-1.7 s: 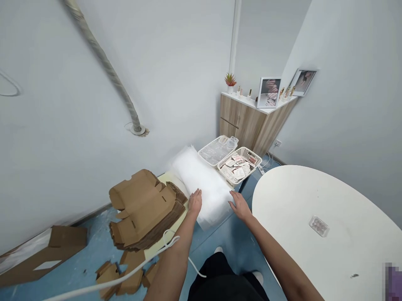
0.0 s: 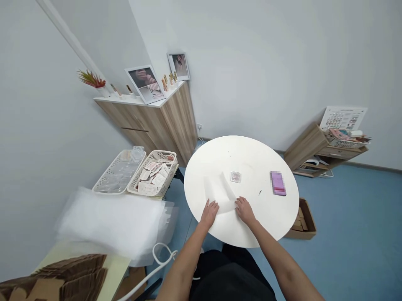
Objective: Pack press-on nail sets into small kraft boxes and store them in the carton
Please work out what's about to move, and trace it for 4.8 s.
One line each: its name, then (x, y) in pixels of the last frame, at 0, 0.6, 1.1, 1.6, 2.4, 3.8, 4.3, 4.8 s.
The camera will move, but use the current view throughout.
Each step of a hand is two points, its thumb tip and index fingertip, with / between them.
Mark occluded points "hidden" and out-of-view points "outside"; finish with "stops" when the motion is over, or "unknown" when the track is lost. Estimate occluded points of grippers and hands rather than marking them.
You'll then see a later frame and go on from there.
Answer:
small clear press-on nail case: (236, 177) (236, 177) (235, 176) (237, 179) (220, 198) stops
left hand: (216, 209)/(219, 209) (214, 207)/(217, 200) (221, 212)/(222, 199) (222, 218)/(222, 204) (220, 223)/(222, 211) (214, 209)/(223, 199) (215, 202)/(223, 198) (215, 200)/(220, 194)
right hand: (239, 207)/(234, 204) (235, 205)/(232, 201) (237, 184)/(236, 174) (239, 186)/(239, 177) (225, 204)/(220, 193) (229, 198)/(230, 199) (224, 201)/(221, 200) (223, 198)/(220, 194)

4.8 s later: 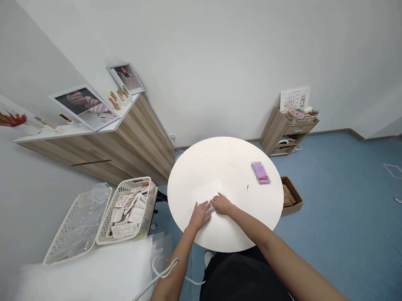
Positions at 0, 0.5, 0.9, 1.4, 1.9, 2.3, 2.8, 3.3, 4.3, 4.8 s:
white foam wrapping sheet: (208, 197) (207, 199) (209, 199) (213, 197) (211, 201) (206, 202) (205, 206) (209, 202) (209, 192) (209, 188)
left hand: (207, 213)/(211, 205) (206, 204)/(206, 204) (205, 200)/(204, 198) (209, 204)/(211, 197) (216, 215)/(215, 203) (211, 214)/(213, 203) (199, 212)/(194, 210) (207, 206)/(208, 207) (207, 194)/(208, 188) (217, 202)/(213, 191)
right hand: (215, 209)/(211, 205) (214, 201)/(212, 200) (214, 197)/(212, 195) (217, 195)/(219, 189) (223, 200)/(225, 200) (212, 204)/(211, 200) (217, 210)/(211, 208) (217, 209)/(211, 207) (212, 192)/(211, 193) (212, 186)/(214, 184)

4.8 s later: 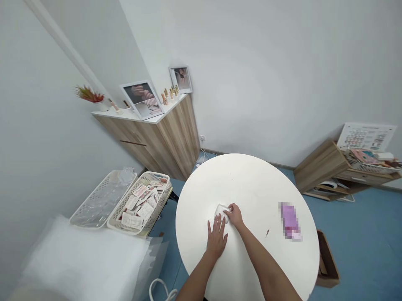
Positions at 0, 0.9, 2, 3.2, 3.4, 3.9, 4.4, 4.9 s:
small kraft folding box: hidden outside outside outside (53, 288) (253, 233) (257, 248) (255, 245)
left hand: (225, 232)/(226, 218) (145, 300)/(147, 287) outside unknown
right hand: (225, 210)/(228, 208) (181, 247)/(182, 239) outside outside (105, 285)/(85, 283) (262, 248)/(250, 240) (260, 273)/(257, 275) (271, 235)/(269, 229)

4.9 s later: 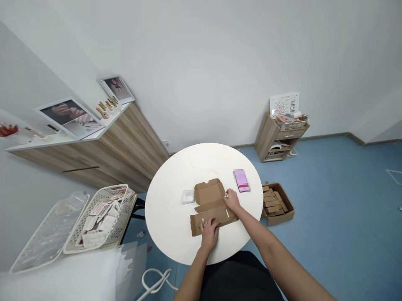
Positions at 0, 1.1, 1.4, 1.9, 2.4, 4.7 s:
left hand: (215, 228)/(220, 224) (218, 223)/(212, 202) stops
right hand: (227, 197)/(226, 193) (224, 198)/(224, 200) (229, 200)/(228, 202) (225, 204)/(225, 206) (230, 212)/(232, 215) (227, 211)/(229, 203)

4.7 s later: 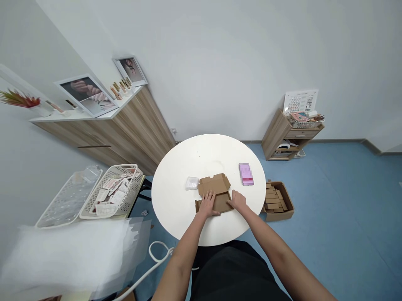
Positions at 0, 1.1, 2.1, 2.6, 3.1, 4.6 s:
white foam wrapping sheet: (192, 183) (192, 183) (192, 183) (192, 183) (192, 183) (203, 182)
small kraft folding box: (215, 195) (218, 195) (217, 195) (219, 195) (219, 193) (217, 186)
left hand: (220, 215)/(216, 192) (210, 206)/(211, 210) (199, 205)/(200, 206) (212, 204)/(209, 207) (208, 203)/(208, 202) (202, 183)/(199, 183)
right hand: (228, 200)/(230, 193) (228, 215)/(221, 193) (228, 215)/(221, 192) (228, 215)/(221, 193) (228, 215)/(221, 193) (231, 188)/(229, 183)

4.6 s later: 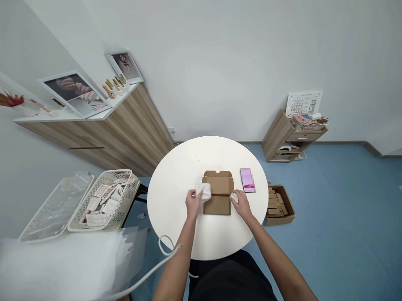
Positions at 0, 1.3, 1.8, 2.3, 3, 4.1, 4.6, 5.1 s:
white foam wrapping sheet: (203, 191) (220, 205) (220, 205) (220, 205) (220, 205) hidden hidden hidden
small kraft folding box: (217, 195) (218, 195) (218, 190) (218, 195) (219, 202) stops
left hand: (202, 191)/(199, 192) (206, 183)/(202, 180) (208, 179)/(206, 176) (205, 187)/(201, 180) (205, 205)/(208, 197) (206, 219)/(208, 207) (203, 197)/(203, 200) (203, 200)/(203, 205)

